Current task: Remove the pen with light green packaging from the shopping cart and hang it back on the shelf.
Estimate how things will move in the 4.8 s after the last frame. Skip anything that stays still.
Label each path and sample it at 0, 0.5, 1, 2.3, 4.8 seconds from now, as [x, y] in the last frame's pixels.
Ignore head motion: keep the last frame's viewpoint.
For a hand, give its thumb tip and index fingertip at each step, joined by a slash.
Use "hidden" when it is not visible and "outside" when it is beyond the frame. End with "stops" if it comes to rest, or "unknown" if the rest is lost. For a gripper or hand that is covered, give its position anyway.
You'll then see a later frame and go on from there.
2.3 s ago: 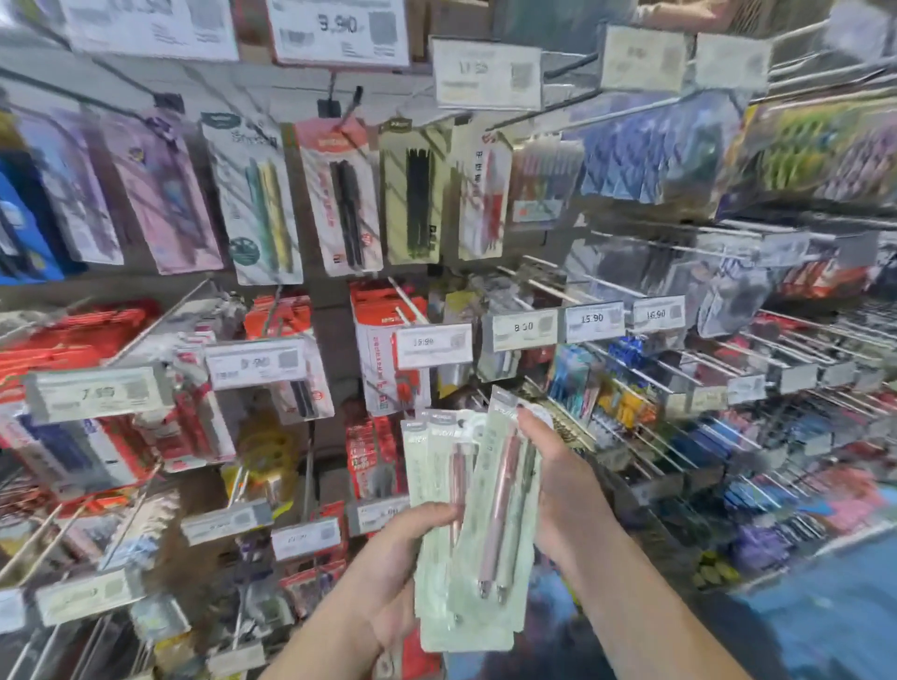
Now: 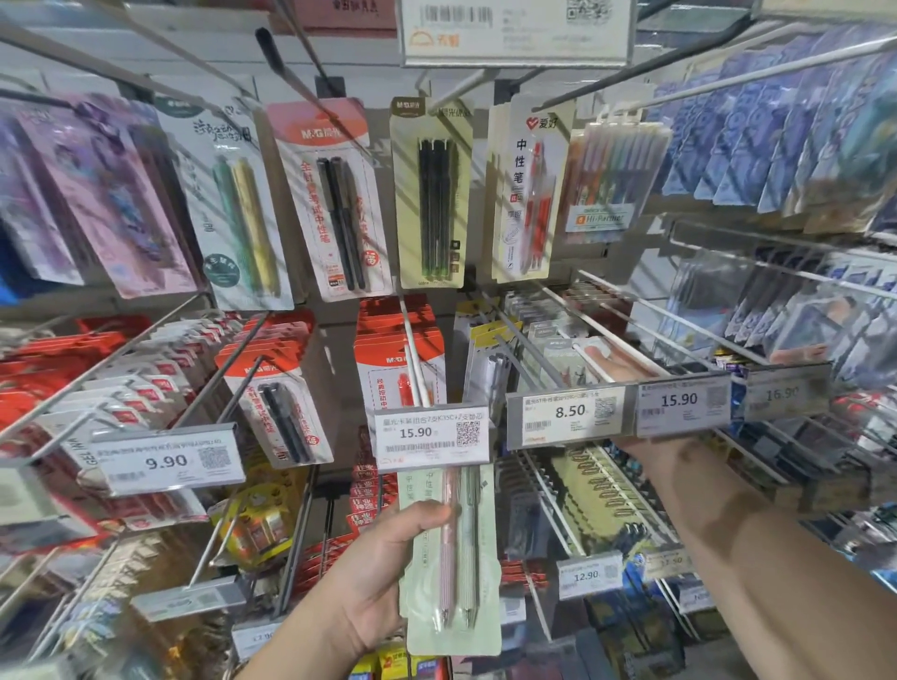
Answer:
light green pen pack: [451, 547] [438, 561] [469, 601] [632, 654] hidden
light green pen pack: hidden hidden hidden [514, 572] [459, 535]
left hand: [468, 531]/[479, 507] [459, 539]/[464, 513] [488, 566]/[496, 531] [556, 586]/[558, 530] [438, 443]/[514, 497]

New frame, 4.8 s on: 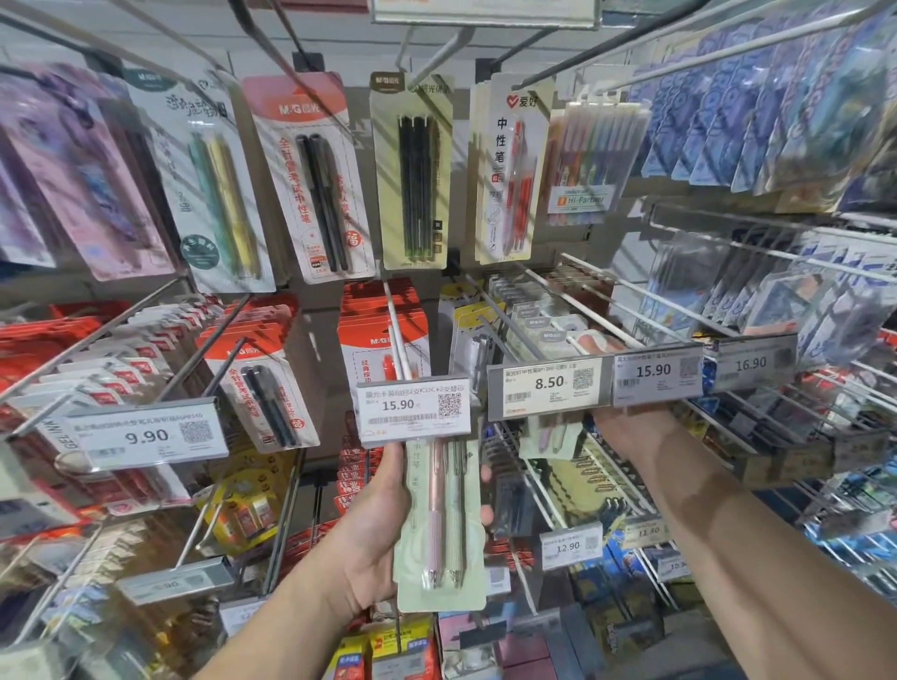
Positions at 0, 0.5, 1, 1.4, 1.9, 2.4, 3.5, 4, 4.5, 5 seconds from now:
light green pen pack: [443, 508] [445, 512] [477, 521] [530, 539] [568, 550] [626, 526] [618, 488] [600, 479] [575, 422] [564, 405]
light green pen pack: hidden hidden hidden hidden hidden [513, 514] [489, 510] [484, 509] [468, 506] [461, 511]
left hand: [421, 418]/[497, 471] [426, 427]/[498, 471] [460, 435]/[524, 483] [500, 447]/[575, 510] [544, 458]/[602, 531] [527, 452]/[558, 500] [486, 453]/[536, 491] [472, 452]/[526, 491] [457, 447]/[512, 480] [450, 452]/[509, 483]

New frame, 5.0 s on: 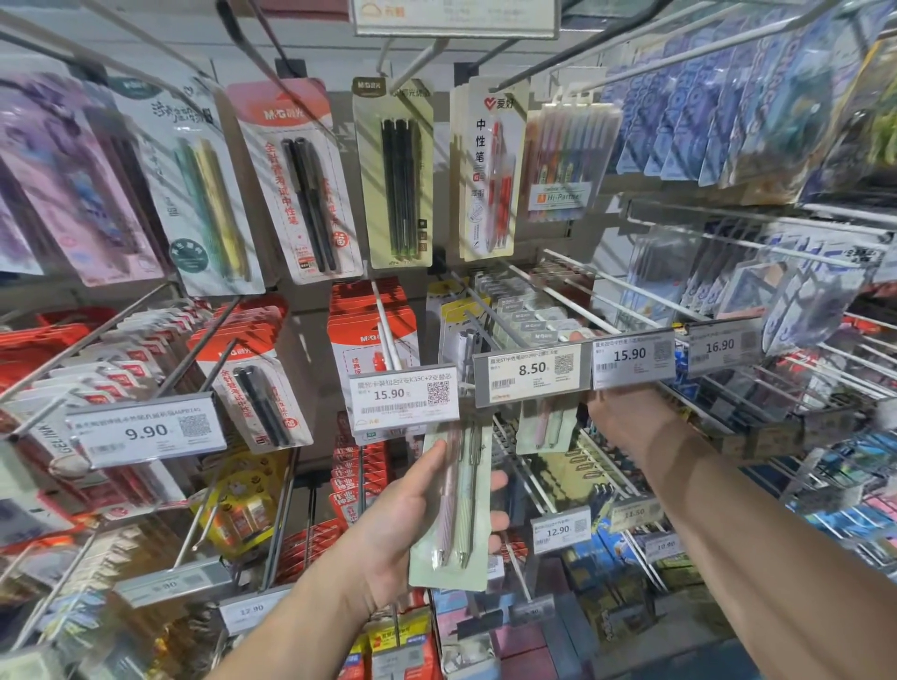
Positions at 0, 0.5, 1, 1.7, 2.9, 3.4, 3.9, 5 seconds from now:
light green pen pack: [548, 393] [531, 380] [534, 380] hidden hidden hidden hidden hidden
light green pen pack: [453, 496] [451, 504] [488, 512] [558, 524] [589, 475] [587, 465] [560, 415] [542, 398]
left hand: [441, 440]/[498, 469] [440, 446]/[495, 479] [485, 463]/[530, 496] [570, 482]/[609, 520] [491, 456]/[520, 464] [486, 455]/[519, 465] [467, 444]/[502, 454] [488, 483]/[521, 490]
right hand: [630, 403]/[619, 393] [627, 409]/[630, 404] [628, 400]/[614, 400] [597, 419]/[570, 422] [600, 379]/[583, 362] [593, 372]/[586, 361] [622, 422]/[640, 452] [615, 409]/[615, 402]

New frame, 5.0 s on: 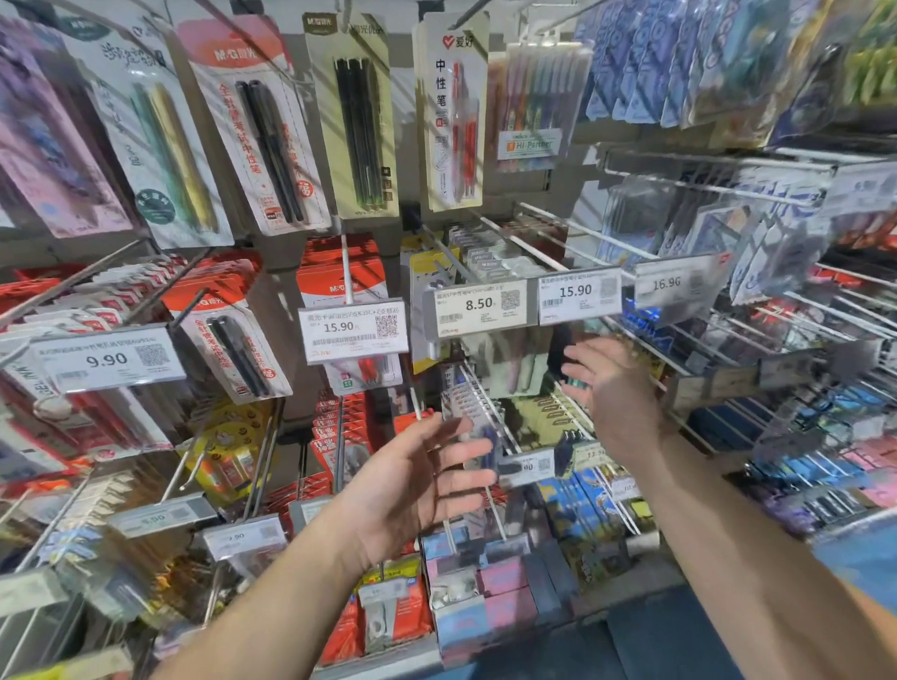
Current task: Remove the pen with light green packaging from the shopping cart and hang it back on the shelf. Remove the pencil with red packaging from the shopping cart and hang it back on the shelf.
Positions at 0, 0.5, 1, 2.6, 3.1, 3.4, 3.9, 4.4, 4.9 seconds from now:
left hand: [443, 416]/[478, 425] [521, 501]/[560, 510] outside outside outside unknown
right hand: [573, 350]/[572, 344] [675, 495]/[663, 501] outside outside unknown

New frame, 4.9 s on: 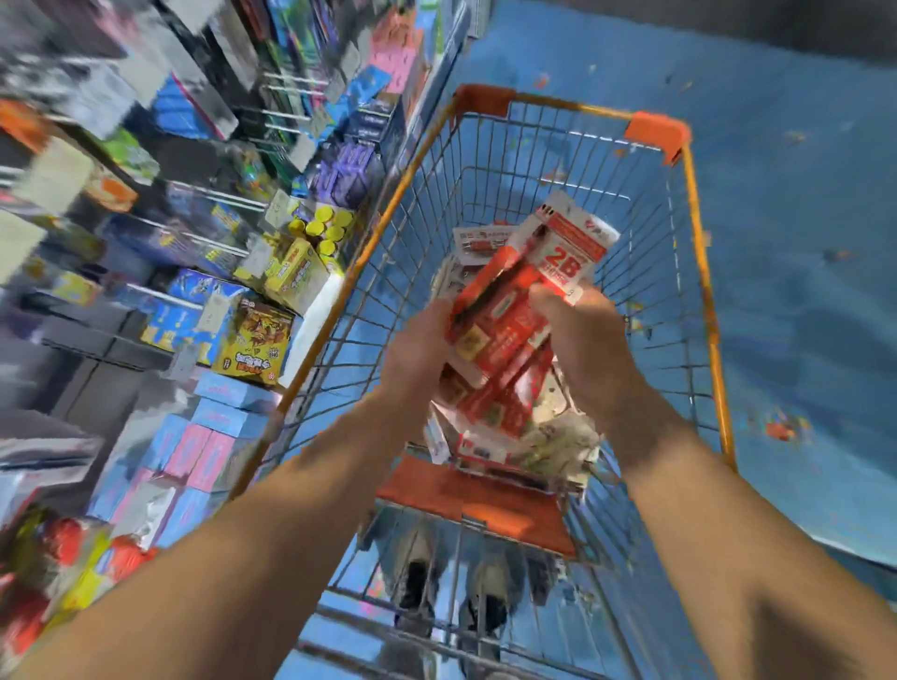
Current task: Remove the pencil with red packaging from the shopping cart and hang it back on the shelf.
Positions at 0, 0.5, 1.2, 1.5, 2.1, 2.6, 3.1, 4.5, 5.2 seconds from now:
red 2B pencil pack: [491, 379] [453, 511] hidden hidden hidden hidden hidden hidden hidden
left hand: [451, 302]/[485, 325] [432, 378]/[476, 432] unknown
right hand: [533, 284]/[534, 300] [536, 281]/[521, 248] unknown

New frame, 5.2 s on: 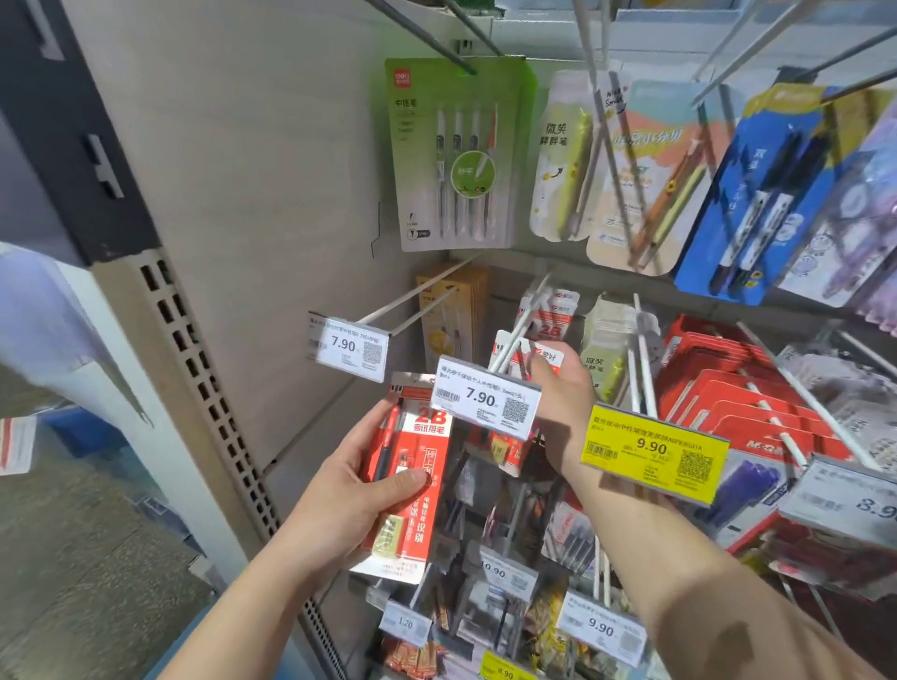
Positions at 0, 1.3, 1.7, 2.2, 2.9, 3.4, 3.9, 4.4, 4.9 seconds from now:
red 2B pencil pack: [519, 401] [536, 339] stops
red 2B pencil pack: [406, 480] [434, 504] [466, 549] [500, 532] [474, 510] [478, 500] [511, 412] [527, 373] [531, 360]
red 2B pencil pack: hidden hidden [432, 474] [382, 501] [376, 500] [376, 488] [397, 484] [407, 487] [416, 489]
left hand: [426, 480]/[394, 400] [441, 477]/[403, 400] [476, 522]/[448, 460] [392, 464]/[388, 456] [384, 463]/[384, 450] [386, 453]/[384, 442] [409, 451]/[406, 442] [414, 452]/[413, 443] [421, 453]/[420, 442]
right hand: [525, 345]/[519, 340] [497, 404]/[490, 413] [485, 443]/[486, 439] [497, 440]/[500, 434] [474, 405]/[485, 383] [487, 407]/[489, 392] [518, 358]/[523, 361] [539, 336]/[542, 348] [541, 353]/[550, 351]

